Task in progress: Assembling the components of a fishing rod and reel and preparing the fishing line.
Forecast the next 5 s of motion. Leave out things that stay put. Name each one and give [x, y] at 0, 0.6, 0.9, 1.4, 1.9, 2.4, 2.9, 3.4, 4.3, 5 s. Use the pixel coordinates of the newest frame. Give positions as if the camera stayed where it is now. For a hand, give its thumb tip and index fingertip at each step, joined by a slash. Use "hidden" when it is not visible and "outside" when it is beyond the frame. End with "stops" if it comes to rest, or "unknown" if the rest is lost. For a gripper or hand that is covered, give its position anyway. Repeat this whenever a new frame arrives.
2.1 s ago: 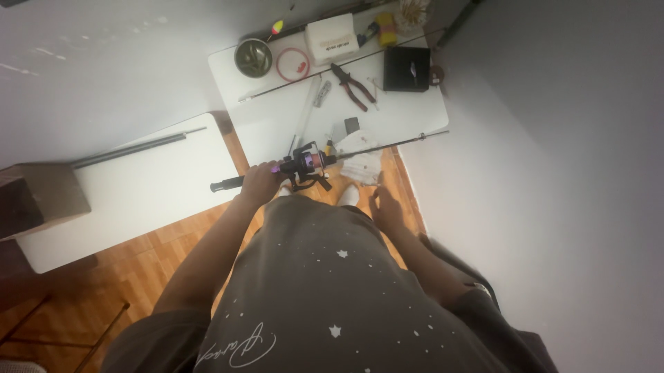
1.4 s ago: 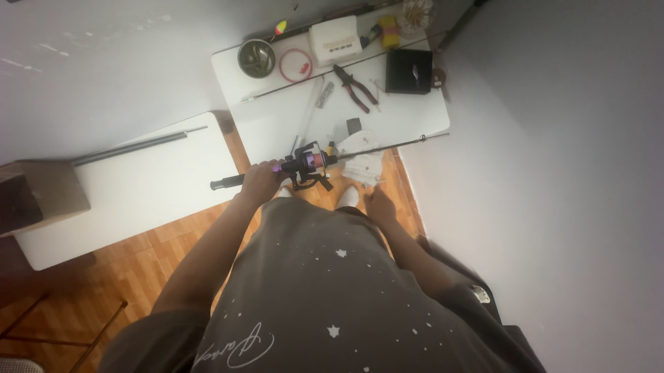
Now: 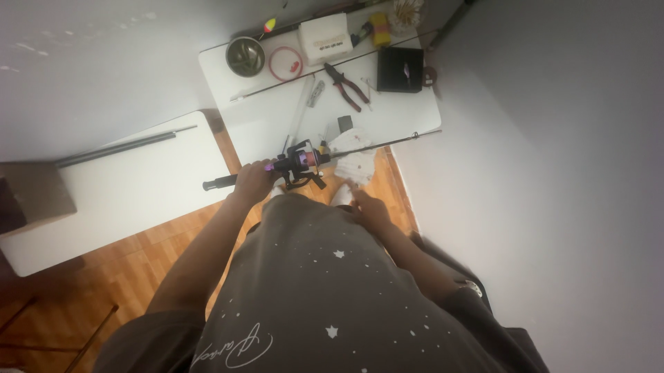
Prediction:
black fishing rod with purple spinning reel: [299, 161] [300, 159] [301, 159] [298, 155] [304, 149] [300, 147] [309, 150] [324, 156] [321, 165] [323, 164]
left hand: [282, 172]/[276, 166] [282, 171]/[276, 166] [284, 170]/[277, 170] [280, 170]/[277, 170] [284, 166]/[281, 167] [283, 168]/[279, 170] [291, 166]/[289, 167] [302, 171]/[297, 171] stops
right hand: [355, 203]/[355, 187] [342, 203]/[340, 192] [343, 172]/[347, 160] [351, 176]/[352, 172] [348, 180]/[349, 167] [359, 168]/[359, 154] [344, 171]/[342, 163] [367, 169]/[369, 159] [358, 188]/[349, 192] [351, 197]/[343, 202]

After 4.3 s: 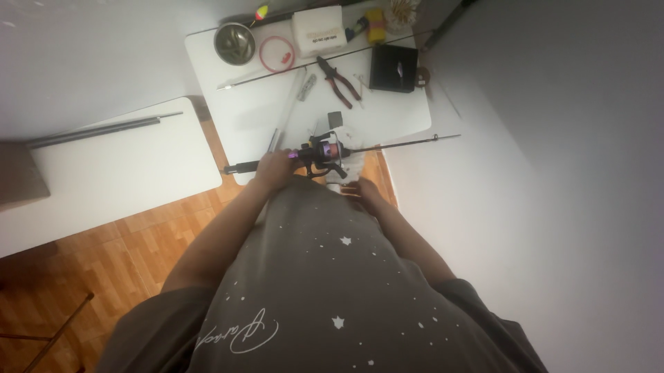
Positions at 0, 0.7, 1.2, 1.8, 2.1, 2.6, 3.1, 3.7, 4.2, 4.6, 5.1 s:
right hand: [356, 177]/[347, 181] [350, 187]/[341, 191] [346, 181]/[329, 185] [355, 182]/[356, 178] [361, 181]/[364, 176] [358, 176]/[357, 173] [341, 179]/[336, 183] [371, 173]/[369, 184] [346, 193]/[352, 191] [334, 184]/[326, 188] [356, 181]/[354, 192]

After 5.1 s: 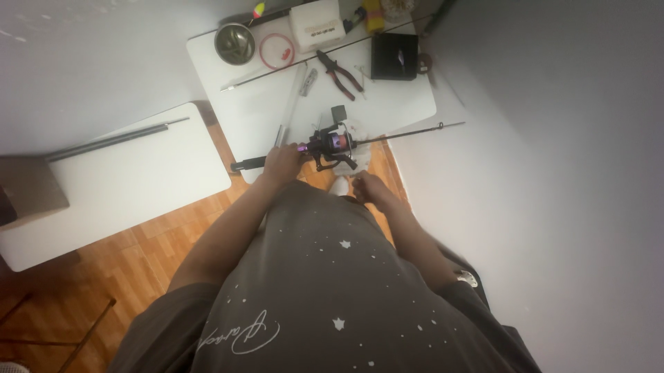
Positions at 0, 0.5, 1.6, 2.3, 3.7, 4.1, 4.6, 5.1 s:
right hand: [358, 174]/[356, 185] [373, 178]/[368, 176] [342, 173]/[342, 185] [363, 174]/[359, 179] [370, 172]/[371, 186] [363, 173]/[366, 174] [338, 188]/[341, 186] [338, 180]/[343, 187]

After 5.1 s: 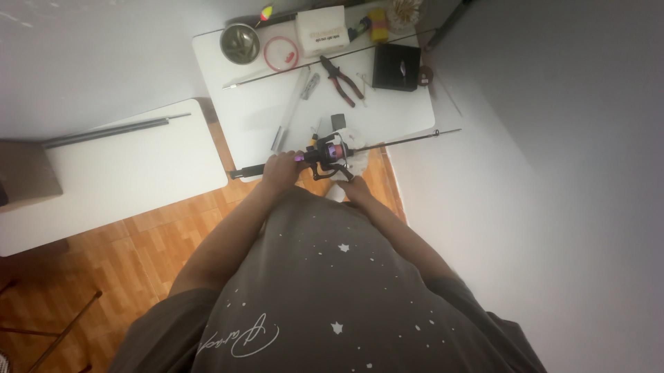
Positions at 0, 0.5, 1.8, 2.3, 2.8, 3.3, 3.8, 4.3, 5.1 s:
right hand: [337, 181]/[343, 187] [345, 179]/[339, 181] [330, 180]/[324, 189] [362, 175]/[358, 183] [363, 175]/[363, 177] [340, 189]/[346, 183] [330, 184]/[327, 187] [360, 169]/[358, 178] [335, 176]/[339, 180]

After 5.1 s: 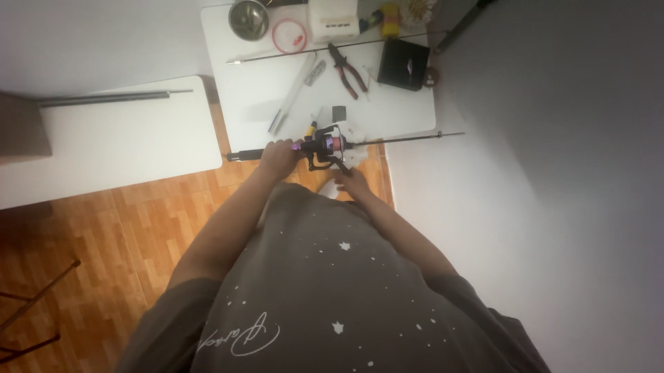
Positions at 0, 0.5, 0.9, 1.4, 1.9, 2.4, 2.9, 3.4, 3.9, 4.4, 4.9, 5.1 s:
right hand: [334, 171]/[338, 176] [325, 169]/[320, 175] [332, 170]/[333, 176] [350, 170]/[356, 172] [349, 166]/[348, 171] [335, 175]/[338, 163] [318, 172]/[316, 176] [346, 163]/[343, 176] [348, 162]/[351, 167] [345, 163]/[340, 168] [330, 165]/[329, 172] [342, 162]/[342, 173]

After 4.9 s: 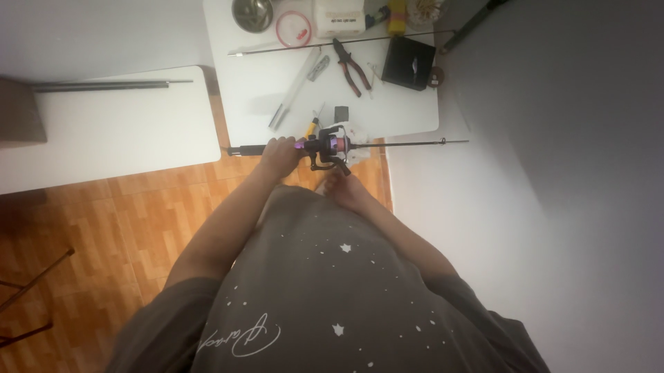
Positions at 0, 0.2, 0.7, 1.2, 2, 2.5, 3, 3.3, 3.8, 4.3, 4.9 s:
black fishing rod with purple spinning reel: [329, 145] [327, 145] [327, 149] [328, 150] [336, 150] [337, 151] [340, 148] [338, 146] [332, 145] [319, 143] [315, 145]
left hand: [305, 151]/[300, 149] [305, 151]/[300, 147] [303, 154]/[299, 148] [305, 155]/[301, 149] [309, 155]/[307, 147] [315, 156]/[313, 145] [313, 156]/[312, 146] [311, 155]/[312, 145] [307, 154]/[300, 147] [284, 147]/[291, 130] [290, 157]/[291, 135]
right hand: [333, 167]/[332, 174] [345, 163]/[345, 175] [358, 169]/[358, 177] [355, 168]/[356, 172] [338, 176]/[348, 170] [346, 174]/[347, 167] [348, 168]/[348, 164] [349, 168]/[349, 167] [375, 175]/[374, 164] [343, 151]/[341, 134] [329, 143]/[333, 121]

